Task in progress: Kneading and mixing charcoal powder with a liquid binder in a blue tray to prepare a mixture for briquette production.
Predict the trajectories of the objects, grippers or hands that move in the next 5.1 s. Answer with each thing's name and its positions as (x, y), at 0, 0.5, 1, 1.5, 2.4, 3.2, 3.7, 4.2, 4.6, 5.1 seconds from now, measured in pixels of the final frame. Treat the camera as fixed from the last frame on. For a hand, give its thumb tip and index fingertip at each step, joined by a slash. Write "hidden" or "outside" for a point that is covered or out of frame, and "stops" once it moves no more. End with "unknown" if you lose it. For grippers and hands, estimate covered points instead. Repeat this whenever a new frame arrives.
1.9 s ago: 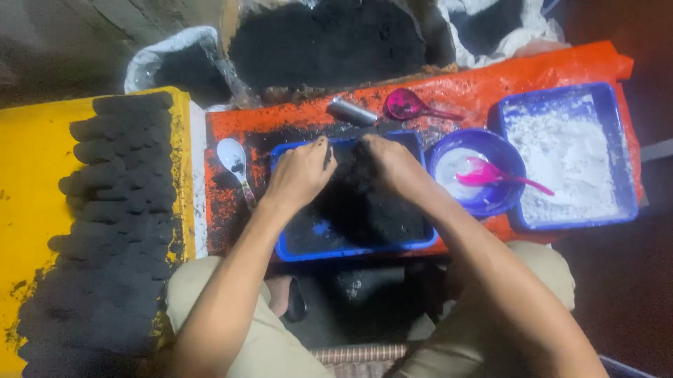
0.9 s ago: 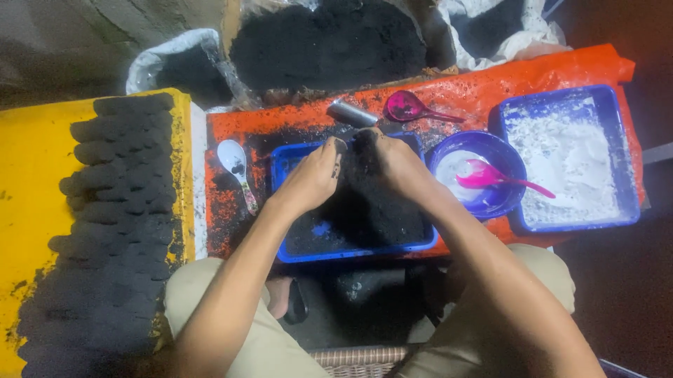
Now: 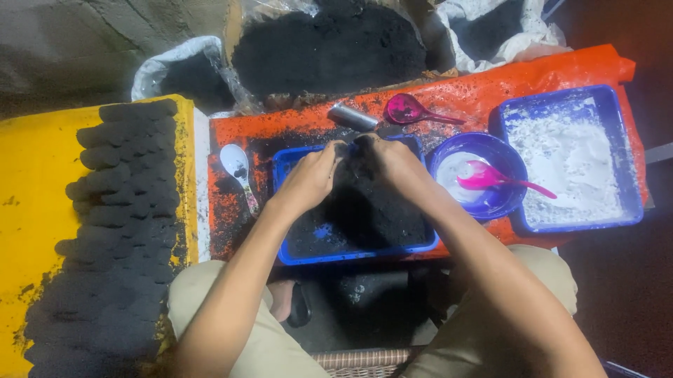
damp black charcoal mixture: (355, 191) (355, 194) (346, 210) (346, 206) (353, 205) stops
left hand: (331, 165)/(342, 153) (341, 176)/(339, 162) (342, 248)/(331, 177) (333, 220)/(343, 188) (322, 186)/(328, 169) (320, 181)/(329, 160) (332, 162)/(321, 180) (332, 169)/(323, 177) (328, 168)/(331, 164) (336, 167)/(334, 185)
right hand: (366, 160)/(365, 147) (367, 165)/(366, 143) (362, 246)/(356, 177) (362, 217)/(347, 195) (371, 167)/(376, 154) (382, 166)/(381, 145) (372, 154)/(371, 159) (375, 154)/(385, 159) (373, 145)/(381, 168) (374, 143)/(384, 166)

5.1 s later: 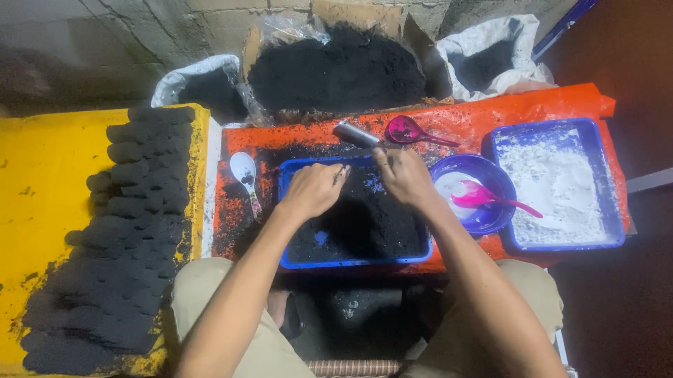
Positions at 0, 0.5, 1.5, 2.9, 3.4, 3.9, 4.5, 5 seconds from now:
left hand: (340, 171)/(337, 188) (342, 176)/(341, 171) (341, 166)/(331, 187) (348, 173)/(344, 174) (332, 180)/(329, 180) (334, 262)/(320, 201) (356, 234)/(350, 182) (348, 212)/(348, 193)
right hand: (375, 152)/(383, 174) (374, 161)/(374, 162) (375, 165)/(379, 162) (374, 178)/(370, 156) (324, 238)/(330, 194) (372, 240)/(383, 195) (353, 238)/(350, 182) (355, 228)/(352, 195)

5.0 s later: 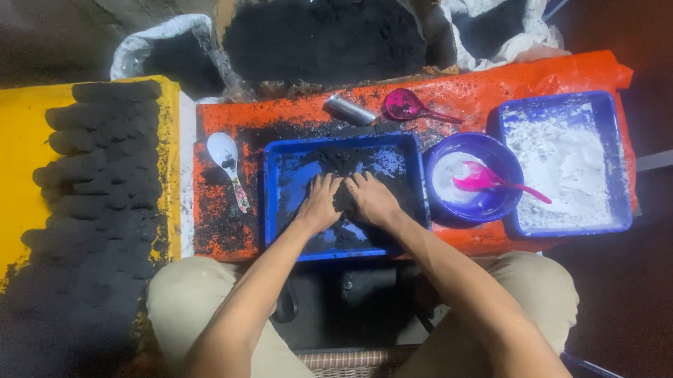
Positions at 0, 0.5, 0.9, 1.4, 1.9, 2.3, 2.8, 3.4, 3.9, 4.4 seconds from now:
left hand: (342, 204)/(342, 181) (344, 192)/(336, 192) (338, 194)/(330, 171) (334, 193)/(335, 168) (330, 193)/(332, 170) (334, 186)/(334, 165) (343, 181)/(329, 169) (317, 180)/(319, 157) (347, 169)/(332, 163) (314, 173)/(329, 153)
right hand: (351, 218)/(346, 182) (364, 196)/(358, 169) (355, 196)/(358, 158) (367, 186)/(358, 156) (364, 174)/(363, 154) (368, 170)/(366, 146) (372, 167)/(375, 145) (382, 161)/(375, 144) (370, 151)/(375, 148) (372, 160)/(372, 143)

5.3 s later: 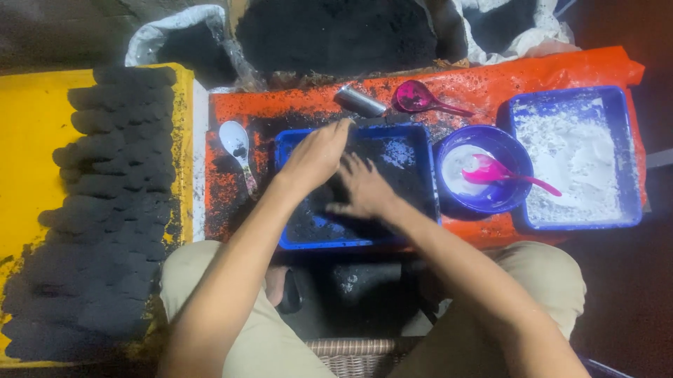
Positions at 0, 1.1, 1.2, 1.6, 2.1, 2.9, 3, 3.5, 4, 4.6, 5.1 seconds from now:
damp black charcoal mixture: (355, 192) (359, 183) (359, 187) (362, 183) (367, 183) (364, 186) (365, 186) (365, 187) (366, 190) (355, 188) (358, 191)
left hand: (334, 148)/(347, 123) (348, 210)/(357, 183) (342, 209)/(354, 185) (348, 192)/(347, 180) (335, 169)/(341, 160) (338, 168)/(342, 147) (340, 168)/(340, 154) (340, 165)/(338, 147) (347, 144)/(336, 161) (344, 147)/(334, 153) (328, 163)/(333, 134)
right hand: (330, 211)/(335, 164) (375, 213)/(361, 179) (371, 199)/(361, 182) (378, 195)/(369, 159) (392, 157)/(392, 144) (407, 151)/(400, 126) (407, 149)/(403, 130) (390, 153)/(392, 137) (398, 155)/(397, 154) (375, 161)/(374, 160) (330, 216)/(331, 199)

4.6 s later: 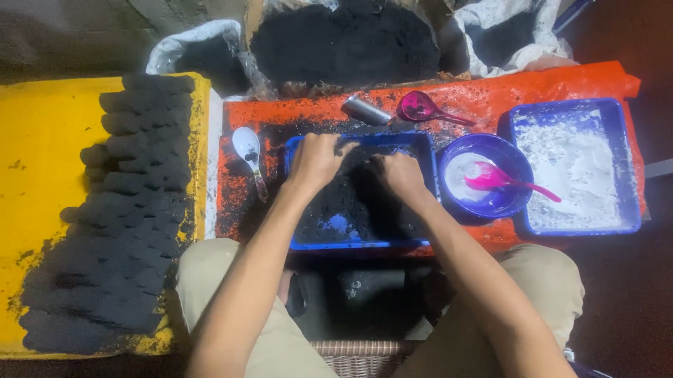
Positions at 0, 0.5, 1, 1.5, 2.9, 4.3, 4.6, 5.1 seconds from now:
damp black charcoal mixture: (362, 189) (364, 192) (370, 197) (364, 191) (377, 186) (370, 191) stops
left hand: (353, 149)/(343, 155) (337, 165)/(342, 137) (367, 159)/(351, 171) (343, 240)/(348, 182) (373, 189)/(359, 180) (354, 158)/(355, 148) (365, 153)/(360, 150) (357, 155)/(356, 148)
right hand: (381, 165)/(379, 164) (337, 217)/(338, 201) (374, 198)/(397, 165) (385, 208)/(375, 187) (400, 160)/(403, 143) (392, 148)/(394, 139) (399, 150)/(397, 132) (395, 144)/(404, 148)

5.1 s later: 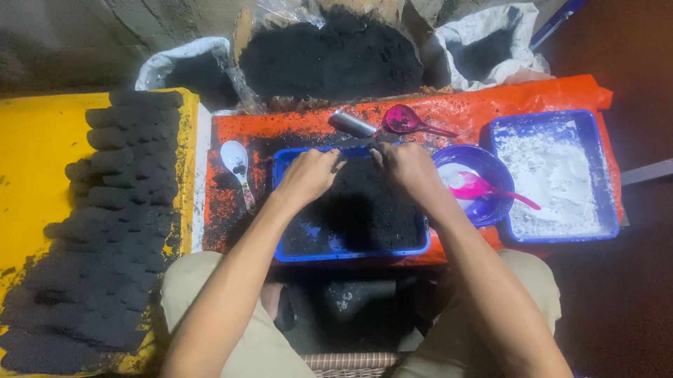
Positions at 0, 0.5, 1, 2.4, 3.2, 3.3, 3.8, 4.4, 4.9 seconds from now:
left hand: (338, 168)/(337, 161) (334, 171)/(337, 153) (347, 168)/(345, 160) (344, 233)/(341, 187) (339, 231)/(342, 207) (337, 227)/(335, 221) (326, 191)/(320, 180) (339, 176)/(331, 182) (337, 173)/(336, 168)
right hand: (375, 156)/(385, 160) (378, 157)/(380, 145) (377, 161)/(374, 158) (351, 229)/(347, 192) (364, 217)/(354, 203) (363, 209)/(357, 196) (386, 187)/(388, 157) (371, 171)/(369, 157) (369, 171)/(369, 139)

